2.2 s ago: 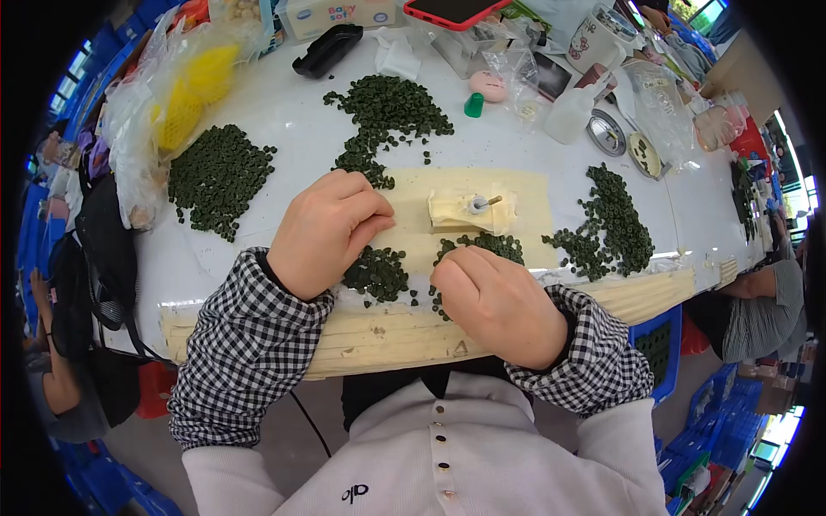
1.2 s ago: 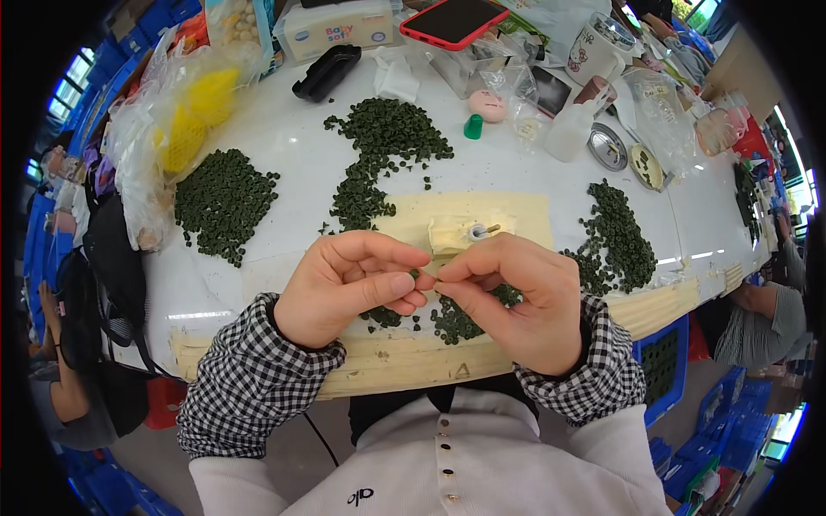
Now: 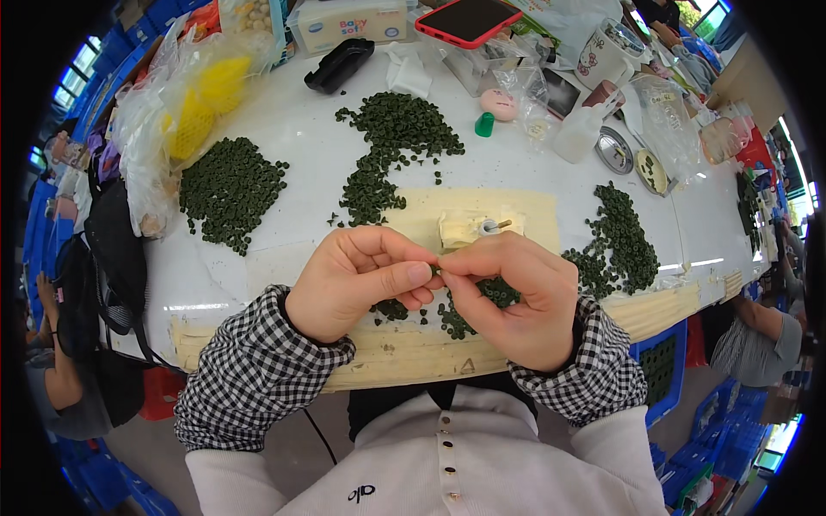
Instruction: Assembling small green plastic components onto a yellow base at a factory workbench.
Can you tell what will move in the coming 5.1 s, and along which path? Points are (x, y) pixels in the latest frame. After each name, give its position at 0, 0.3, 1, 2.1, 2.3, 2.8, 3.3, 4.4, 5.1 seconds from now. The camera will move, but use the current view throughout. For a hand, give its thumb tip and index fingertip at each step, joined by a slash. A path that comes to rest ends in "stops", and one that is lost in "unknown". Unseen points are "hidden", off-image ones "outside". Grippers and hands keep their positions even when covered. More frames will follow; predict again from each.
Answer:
small green plastic piece: (434, 270) (431, 268) (433, 276) (432, 278) (406, 270) hidden hidden hidden hidden
small green plastic piece: hidden hidden hidden hidden hidden hidden hidden (434, 277) (430, 254)
left hand: (416, 269)/(430, 264) (413, 263)/(427, 263) (420, 279)/(428, 278) (414, 289)/(421, 281) (388, 277)/(391, 273) (365, 228)/(364, 219) (380, 229)/(382, 218) (423, 284)/(439, 264) (419, 263)/(428, 250)
right hand: (458, 276)/(456, 261) (458, 276)/(454, 263) (455, 285)/(452, 270) (455, 283)/(450, 266) (453, 296)/(460, 286) (445, 313)/(463, 302) (448, 318)/(465, 307) (468, 290)/(459, 272) (456, 300)/(459, 290)

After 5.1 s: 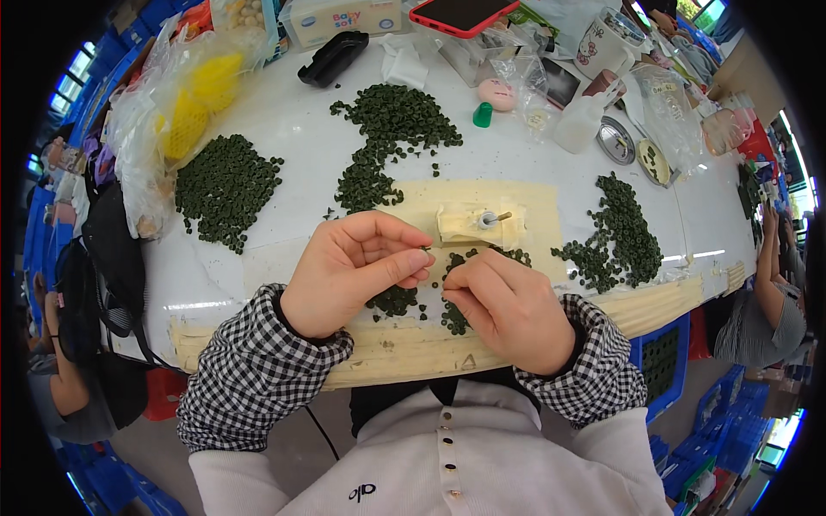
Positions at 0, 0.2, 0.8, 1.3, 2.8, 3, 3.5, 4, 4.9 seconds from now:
small green plastic piece: (427, 249) (428, 251) (432, 264) (436, 273) (440, 279) (444, 288) (444, 300) stops
left hand: (416, 258)/(425, 245) (417, 263)/(424, 248) (422, 272)/(431, 257) (426, 281)/(435, 265) (425, 285)/(434, 269) (428, 295)/(437, 282) (429, 303)/(440, 303) (428, 297)/(436, 294) (427, 305)/(433, 294)

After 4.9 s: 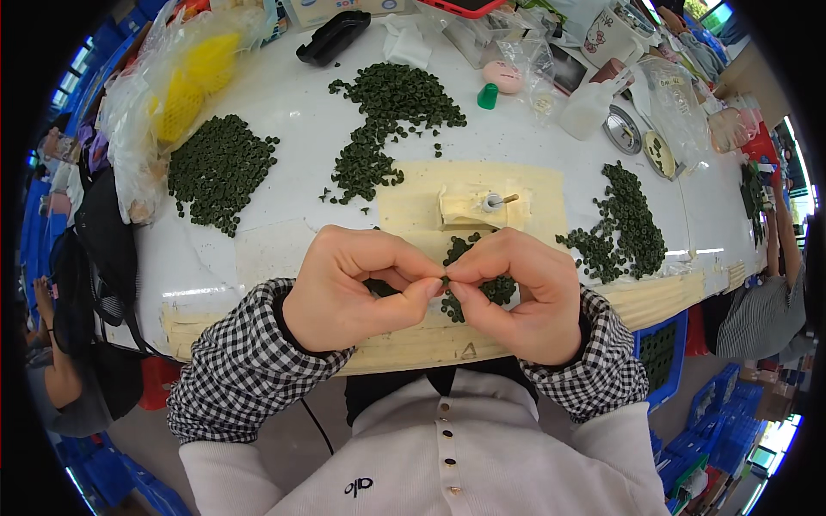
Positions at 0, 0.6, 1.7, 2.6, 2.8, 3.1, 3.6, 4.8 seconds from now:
handful of small green plastic pieces: hidden hidden (356, 158) (309, 159) (401, 247) hidden hidden hidden
small green plastic piece: hidden hidden hidden hidden hidden hidden (463, 256) (429, 214)
left hand: (428, 291)/(434, 279) (370, 259)/(376, 249) (379, 157)/(359, 143) (308, 113)/(317, 147) (415, 177)/(421, 234) (449, 216)/(465, 261) (441, 248)/(459, 265) (409, 215)/(435, 202)
right hand: (464, 289)/(465, 274) (467, 290)/(471, 277) (470, 301)/(476, 292) (474, 292)/(484, 282) (491, 275)/(504, 260) (464, 268)/(475, 252) (473, 266)/(480, 252) (466, 268)/(470, 264)

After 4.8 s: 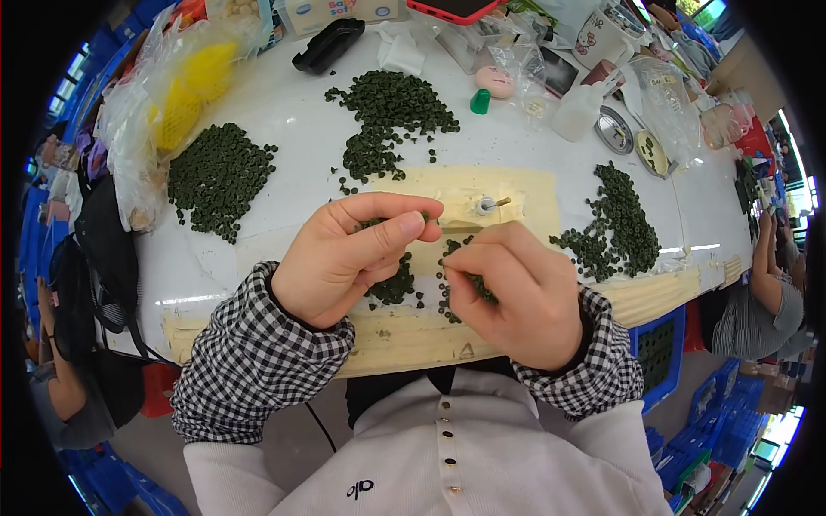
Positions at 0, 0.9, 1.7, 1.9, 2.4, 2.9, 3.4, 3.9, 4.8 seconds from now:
handful of small green plastic pieces: hidden (383, 248) (389, 256) (393, 262) (391, 261) (387, 257) (387, 259) stops
small green plastic piece: (426, 218) (447, 251) (451, 268) stops
left hand: (407, 220)/(432, 206) (431, 263)/(430, 248) (441, 279)/(441, 260) (443, 289)/(445, 277) (443, 285)/(440, 273) (438, 270)/(443, 268) (438, 271)/(442, 270) (435, 269)/(442, 271) (436, 280)/(436, 274)
right hand: (463, 270)/(466, 266) (469, 262)/(475, 251) (468, 275)/(467, 261) (472, 283)/(470, 267) (472, 273)/(473, 258) (467, 272)/(468, 254) (466, 271)/(467, 253) (470, 269)/(463, 254) (464, 280)/(457, 265)

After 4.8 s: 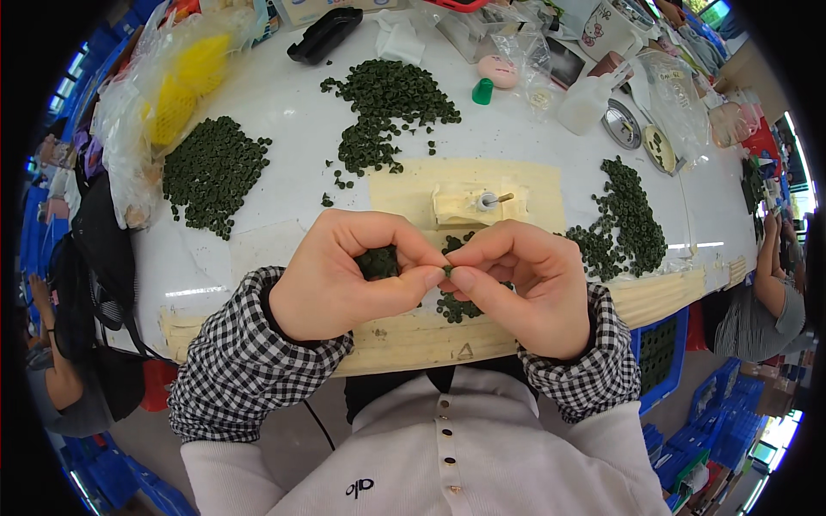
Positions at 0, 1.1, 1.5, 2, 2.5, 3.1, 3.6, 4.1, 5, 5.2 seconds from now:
handful of small green plastic pieces: (377, 263) (371, 255) (396, 292) (401, 290) (365, 230) (358, 224) (374, 248) (369, 243) (376, 264) (372, 260)
small green plastic piece: hidden hidden hidden hidden (423, 225) (419, 213) (438, 251) (434, 241) (437, 264) (438, 269)
left hand: (432, 280)/(432, 274) (387, 192)/(422, 244) (396, 197)/(457, 269) (421, 228)/(455, 273) (409, 233)/(419, 227) (404, 223)/(411, 218) (428, 259)/(430, 255) (423, 249)/(426, 245) (427, 286)/(429, 289) (424, 274)/(425, 281)
right hand: (461, 280)/(454, 264) (462, 266)/(463, 249) (434, 292)/(432, 274) (446, 270)/(449, 260) (459, 269)/(464, 258) (456, 287)/(456, 275) (462, 253)/(468, 240) (458, 261)/(460, 249) (456, 284)/(455, 267) (460, 275)/(456, 261)

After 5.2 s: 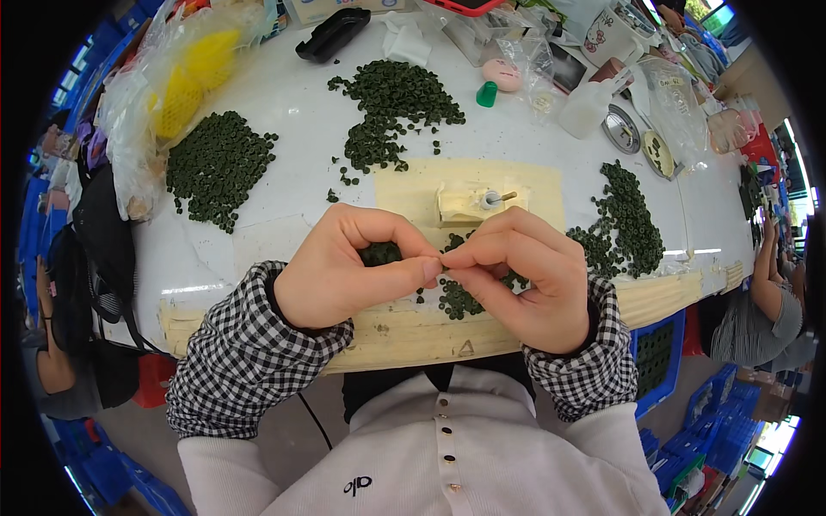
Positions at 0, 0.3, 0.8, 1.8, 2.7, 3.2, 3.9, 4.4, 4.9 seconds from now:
handful of small green plastic pieces: (378, 254) (380, 256) (372, 255) (396, 268) (369, 223) (372, 228) (388, 251) (388, 260) (386, 261)
small green plastic piece: hidden hidden hidden hidden (428, 219) (429, 224) (448, 254) stops
left hand: (429, 270)/(430, 276) (431, 270)/(430, 273) (420, 273)/(413, 282) (402, 201)/(450, 256) (412, 219)/(420, 218) (415, 228)/(427, 224) (430, 248)/(441, 266) (439, 266)/(449, 271) (434, 269)/(445, 265)
right hand: (465, 271)/(461, 257) (464, 274)/(457, 255) (454, 273)/(453, 258) (448, 280)/(442, 264) (465, 272)/(466, 265) (467, 252)/(469, 242) (462, 258)/(465, 253) stops

